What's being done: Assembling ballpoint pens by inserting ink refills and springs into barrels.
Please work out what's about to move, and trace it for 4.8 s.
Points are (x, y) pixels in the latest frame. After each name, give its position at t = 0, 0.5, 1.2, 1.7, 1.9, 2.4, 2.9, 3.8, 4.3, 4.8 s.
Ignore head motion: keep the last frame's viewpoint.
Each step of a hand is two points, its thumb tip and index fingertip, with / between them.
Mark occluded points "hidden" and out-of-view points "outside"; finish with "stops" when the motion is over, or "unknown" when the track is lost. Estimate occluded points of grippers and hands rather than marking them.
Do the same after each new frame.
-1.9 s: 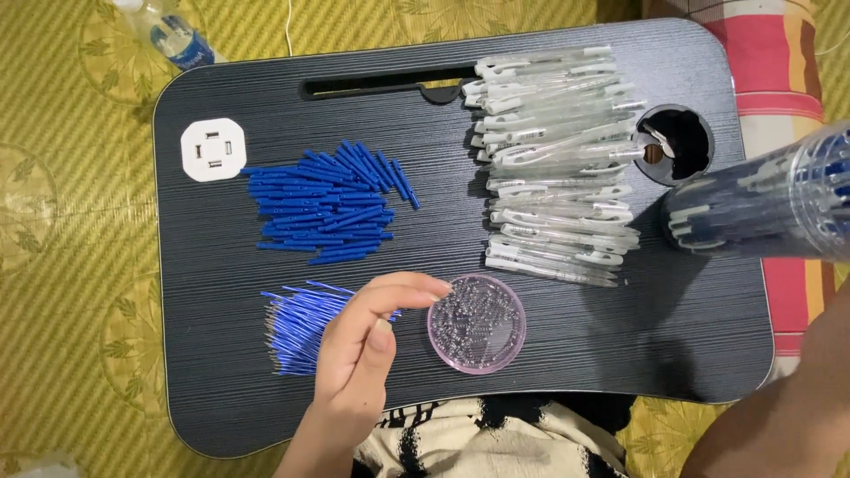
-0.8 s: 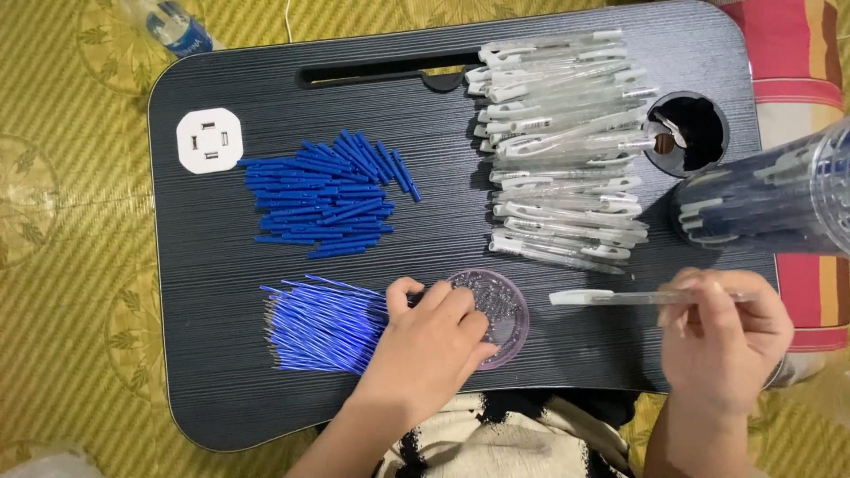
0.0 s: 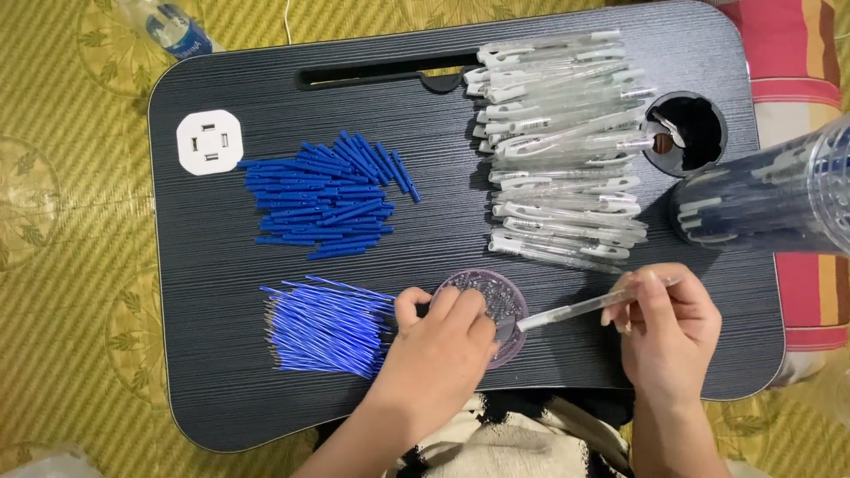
clear pen barrel with white clip: (594, 304) (590, 306) (584, 311) (585, 305) (596, 293) (593, 298) (544, 307) (554, 296) (596, 306) (594, 302)
thin blue ink refill: hidden hidden hidden hidden (377, 299) (425, 305) (464, 318) (518, 306) hidden hidden
dark blue pen plunger: hidden hidden hidden hidden hidden hidden hidden (288, 247) (288, 247) (328, 269)
left hand: (490, 344)/(483, 341) (491, 348)/(489, 340) (507, 352)/(500, 351) (434, 317)/(427, 303) (410, 313)/(398, 304) (431, 305)/(421, 298) (454, 327)/(457, 314) outside/(552, 460) (283, 265)/(276, 244) (281, 291)/(300, 243)
right hand: (651, 278)/(640, 283) (643, 282)/(634, 283) (641, 281)/(628, 282) (613, 268)/(594, 273) (629, 265)/(614, 270) (633, 264)/(613, 269) (620, 290)/(597, 295) (599, 279)/(581, 273) (628, 274)/(613, 279) (624, 274)/(608, 275)

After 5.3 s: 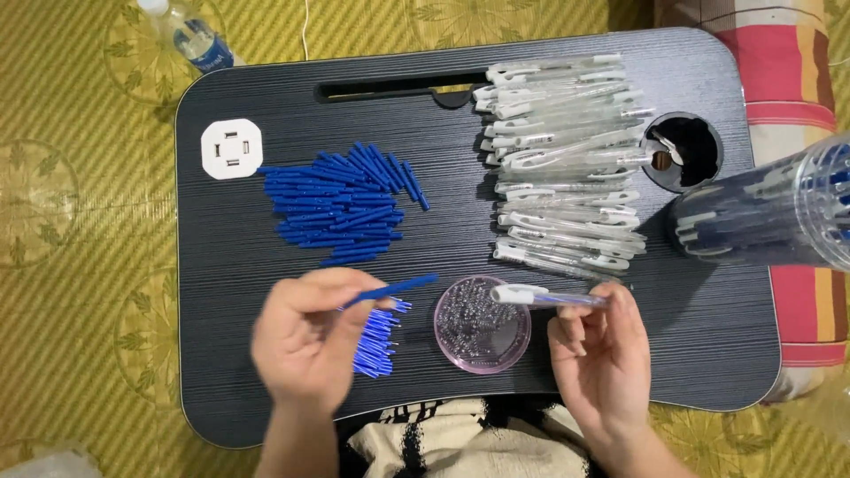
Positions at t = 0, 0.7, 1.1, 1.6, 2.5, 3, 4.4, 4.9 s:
clear pen barrel with white clip: (551, 297) (536, 314) (494, 339) (502, 337) (486, 362) (479, 370) (491, 356) (491, 372)
dark blue pen plunger: (390, 288) (449, 319) (413, 323) (419, 325) (428, 355) (426, 362) (423, 340) (432, 347)
left hand: (370, 311)/(347, 297) (432, 331)/(423, 315) (390, 315)/(380, 329) (403, 330)/(398, 317) (421, 354)/(416, 344) (422, 366)/(416, 355) (407, 332)/(399, 331) (413, 339)/(412, 338)
right hand: (618, 298)/(601, 295) (609, 306)/(587, 310) (556, 357)/(555, 349) (572, 351)/(552, 344) (536, 365)/(532, 397) (525, 373)/(520, 403) (521, 374)/(525, 353) (532, 363)/(503, 372)

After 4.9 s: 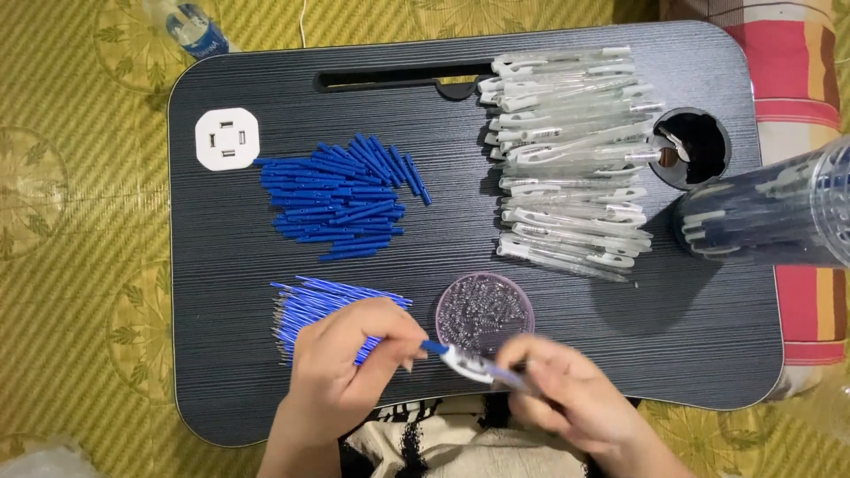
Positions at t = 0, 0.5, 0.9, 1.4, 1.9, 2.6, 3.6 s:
clear pen barrel with white clip: (494, 373) (501, 332) (502, 341) (488, 350) (534, 342) (518, 355) (519, 353)
dark blue pen plunger: (434, 348) (420, 320) (426, 332) (407, 325) (416, 322) (429, 355) (434, 350)
left hand: (415, 341)/(415, 341) (401, 321)/(396, 313) (410, 331)/(404, 326) (380, 305)/(392, 329) (382, 314)/(388, 321) (427, 368)/(415, 357) (454, 358)/(432, 348)
right hand: (535, 363)/(504, 371) (549, 350)/(547, 336) (560, 358)/(549, 355) (535, 368)/(548, 364) (566, 363)/(572, 341) (550, 369)/(554, 349) (612, 342)/(586, 373)

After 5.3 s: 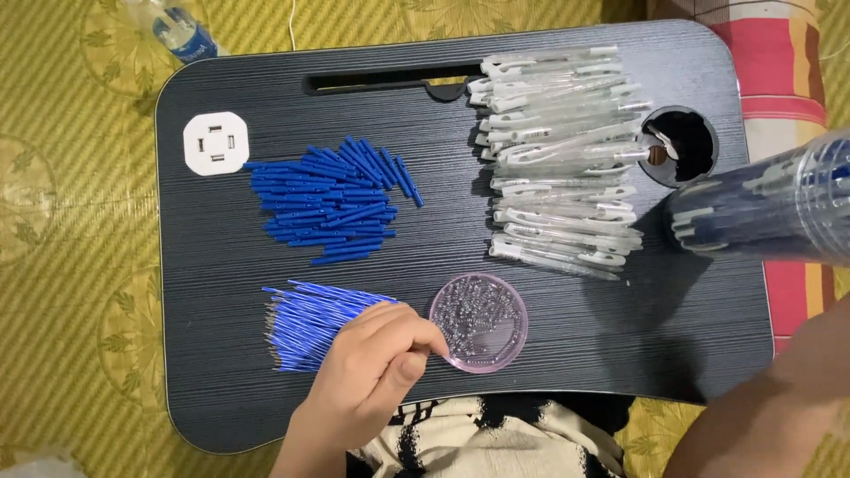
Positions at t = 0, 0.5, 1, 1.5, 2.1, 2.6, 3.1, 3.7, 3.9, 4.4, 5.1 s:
clear pen barrel with white clip: (555, 264) (547, 279) (629, 290) (638, 300) (582, 310) (639, 306) (661, 300) (594, 298) (568, 298) (550, 302) (540, 305)
thin blue ink refill: hidden hidden hidden hidden hidden hidden (387, 304) (372, 312) (388, 322) (412, 327) (426, 321)
small metal spring: hidden hidden hidden hidden (492, 328) hidden hidden (573, 326) (535, 320) (505, 324) hidden
left hand: (429, 350)/(442, 358) (471, 331)/(467, 329) (472, 328)/(470, 318) (481, 328)/(482, 322) (485, 334)/(486, 329) (402, 298)/(404, 288) (402, 313)/(390, 310) (336, 306)/(310, 286) (330, 326)/(292, 310) (352, 333)/(314, 322) (367, 329)/(332, 319)

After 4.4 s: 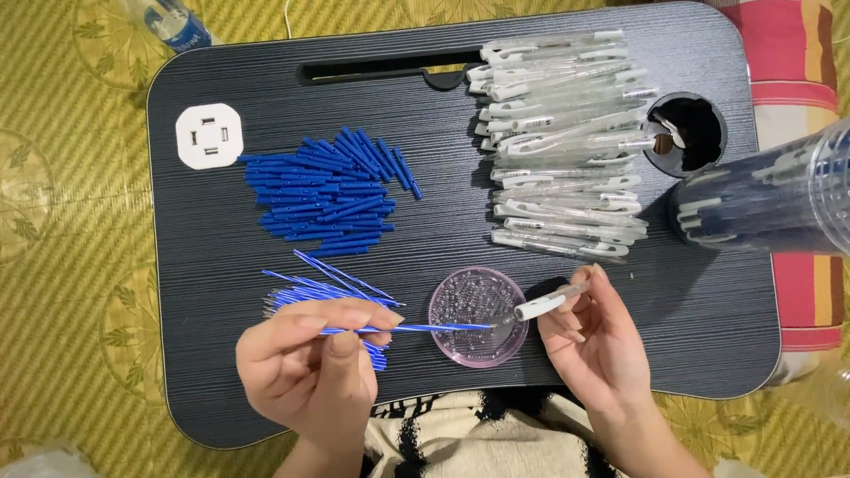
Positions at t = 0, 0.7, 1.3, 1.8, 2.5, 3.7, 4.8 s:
clear pen barrel with white clip: (554, 299) (543, 302) (529, 323) (559, 293) (540, 292) (505, 327) (711, 381)
thin blue ink refill: (409, 328) (423, 321) (545, 315) hidden hidden hidden hidden
dark blue pen plunger: hidden hidden (340, 250) (359, 254) (455, 291) (420, 312) hidden
left hand: (346, 335)/(307, 324) (363, 329)/(325, 320) (420, 324)/(432, 287) (370, 262)/(365, 248) (436, 308)/(448, 282) (401, 310)/(403, 310) (528, 407)/(529, 373)
right hand: (599, 276)/(586, 282) (592, 282)/(578, 286) (585, 304)/(563, 305) (609, 283)/(588, 283) (601, 296)/(585, 286) (558, 349)/(561, 332) (651, 437)/(648, 433)

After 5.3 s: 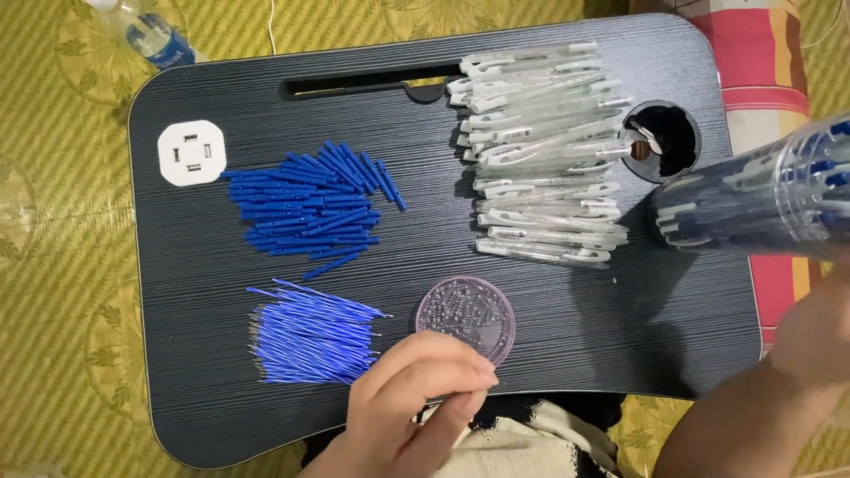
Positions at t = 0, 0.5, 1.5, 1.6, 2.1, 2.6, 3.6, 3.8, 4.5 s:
clear pen barrel with white clip: (542, 255) (542, 255) (629, 285) (636, 288) (655, 299) (659, 299) (595, 315) (574, 321) (554, 321)
left hand: (479, 398)/(486, 381) (460, 374)/(461, 362) (463, 345)/(474, 337) (462, 345)/(476, 336) (475, 353)/(494, 337) (479, 347)/(484, 328) (474, 350)/(460, 336) (477, 353)/(466, 339) (492, 354)/(480, 331)
right hand: (849, 250)/(842, 221) (767, 304)/(778, 290) (610, 292)/(615, 280) (613, 296)/(619, 285) (615, 308)/(632, 297) (618, 309)/(635, 298) (599, 309)/(591, 311) (582, 315)/(572, 316) (563, 315)/(549, 319)

